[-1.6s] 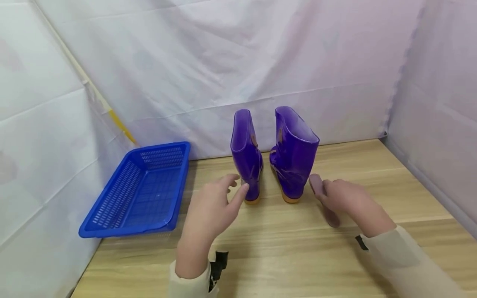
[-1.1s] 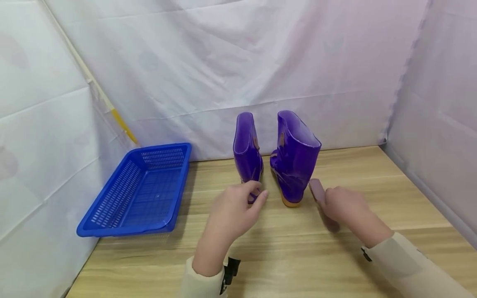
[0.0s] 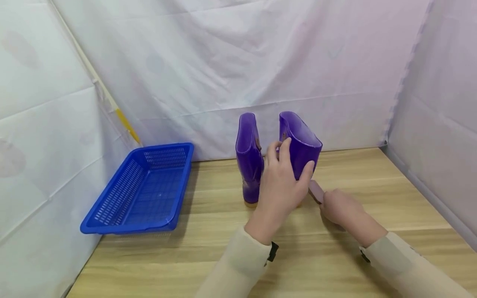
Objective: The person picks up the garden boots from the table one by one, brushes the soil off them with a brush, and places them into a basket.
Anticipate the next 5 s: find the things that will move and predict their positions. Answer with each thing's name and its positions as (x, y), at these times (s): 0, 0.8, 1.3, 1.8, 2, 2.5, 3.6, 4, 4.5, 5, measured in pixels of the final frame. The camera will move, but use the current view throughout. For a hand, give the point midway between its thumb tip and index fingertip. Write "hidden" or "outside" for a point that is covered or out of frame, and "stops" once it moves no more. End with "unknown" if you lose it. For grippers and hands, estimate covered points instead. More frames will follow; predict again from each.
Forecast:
purple rubber boot: (300, 156) (298, 151) (284, 161) (285, 162) (286, 163) (281, 170) (275, 170) (275, 170) (273, 173) (277, 171)
pink scrubbing brush: (320, 197) (322, 197) (321, 197) (322, 186) (319, 178) (299, 176) (290, 178) (293, 176) (283, 171) (300, 182)
left hand: (301, 149) (303, 140) (288, 149) (285, 153) (283, 157) (274, 164) (268, 164) stops
right hand: (330, 211) (332, 211) (332, 214) (327, 200) (319, 191) (295, 171) (289, 178) (293, 173) (283, 174) (301, 185)

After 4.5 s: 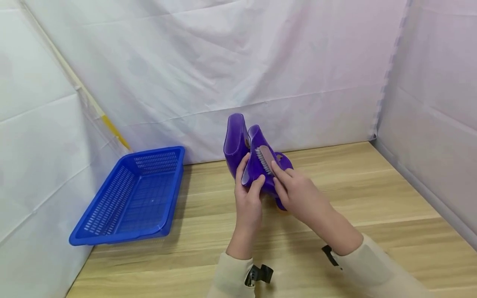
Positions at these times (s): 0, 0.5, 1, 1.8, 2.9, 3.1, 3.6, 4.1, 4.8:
purple rubber boot: (263, 172) (267, 170) (266, 173) (270, 170) (270, 170) (271, 169) (273, 167) (278, 165) (282, 161)
pink scrubbing brush: (274, 170) (291, 180) (280, 173) (295, 178) (296, 188) (297, 188) (298, 187) (301, 185) (305, 186)
left hand: (256, 164) (258, 166) (258, 166) (262, 167) (263, 166) (264, 165) (269, 160) (277, 160) (276, 151)
right hand: (275, 172) (292, 182) (282, 176) (298, 180) (297, 190) (300, 191) (301, 191) (303, 188) (309, 190)

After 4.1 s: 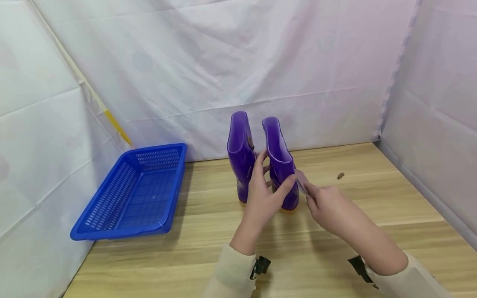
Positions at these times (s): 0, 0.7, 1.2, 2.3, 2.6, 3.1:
purple rubber boot: (281, 165) (285, 160) (290, 169) (298, 178) stops
pink scrubbing brush: (303, 185) (308, 186) (318, 184) (331, 183) stops
left hand: (281, 159) (280, 150) (283, 151) (290, 149) (289, 147) (290, 144)
right hand: (306, 189) (312, 190) (322, 188) (331, 182) stops

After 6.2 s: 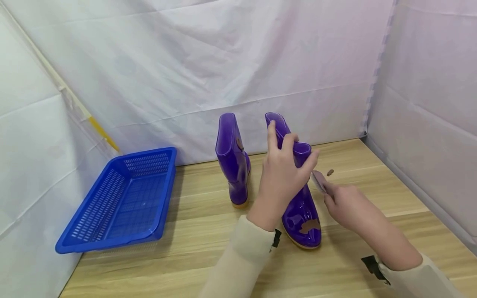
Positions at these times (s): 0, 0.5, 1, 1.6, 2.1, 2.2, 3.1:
purple rubber boot: (300, 190) (294, 182) (283, 173) (284, 174) (285, 175) stops
pink scrubbing brush: (323, 185) (321, 192) (303, 214) (292, 215) (294, 217) (291, 212) (310, 220)
left hand: (309, 146) (289, 138) (273, 132) (278, 141) (281, 143) (280, 144) (277, 144)
right hand: (326, 188) (320, 191) (308, 218) (300, 220) (301, 223) (297, 219) (320, 224)

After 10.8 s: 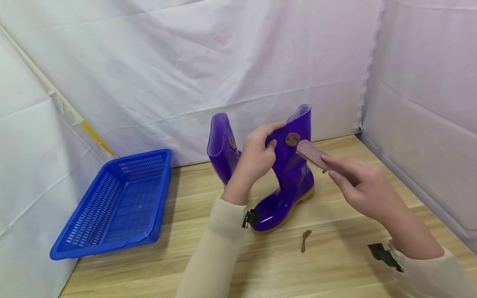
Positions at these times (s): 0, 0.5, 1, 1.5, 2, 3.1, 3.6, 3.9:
purple rubber boot: (290, 171) (293, 170) (294, 170) (301, 170) stops
pink scrubbing brush: (319, 159) (317, 160) (319, 161) (326, 158) (323, 152) (315, 174) (324, 157) (318, 160)
left hand: (282, 132) (285, 137) (287, 135) (299, 138) (295, 139) stops
right hand: (329, 169) (326, 169) (331, 173) (338, 169) (335, 160) (325, 180) (334, 166) (327, 165)

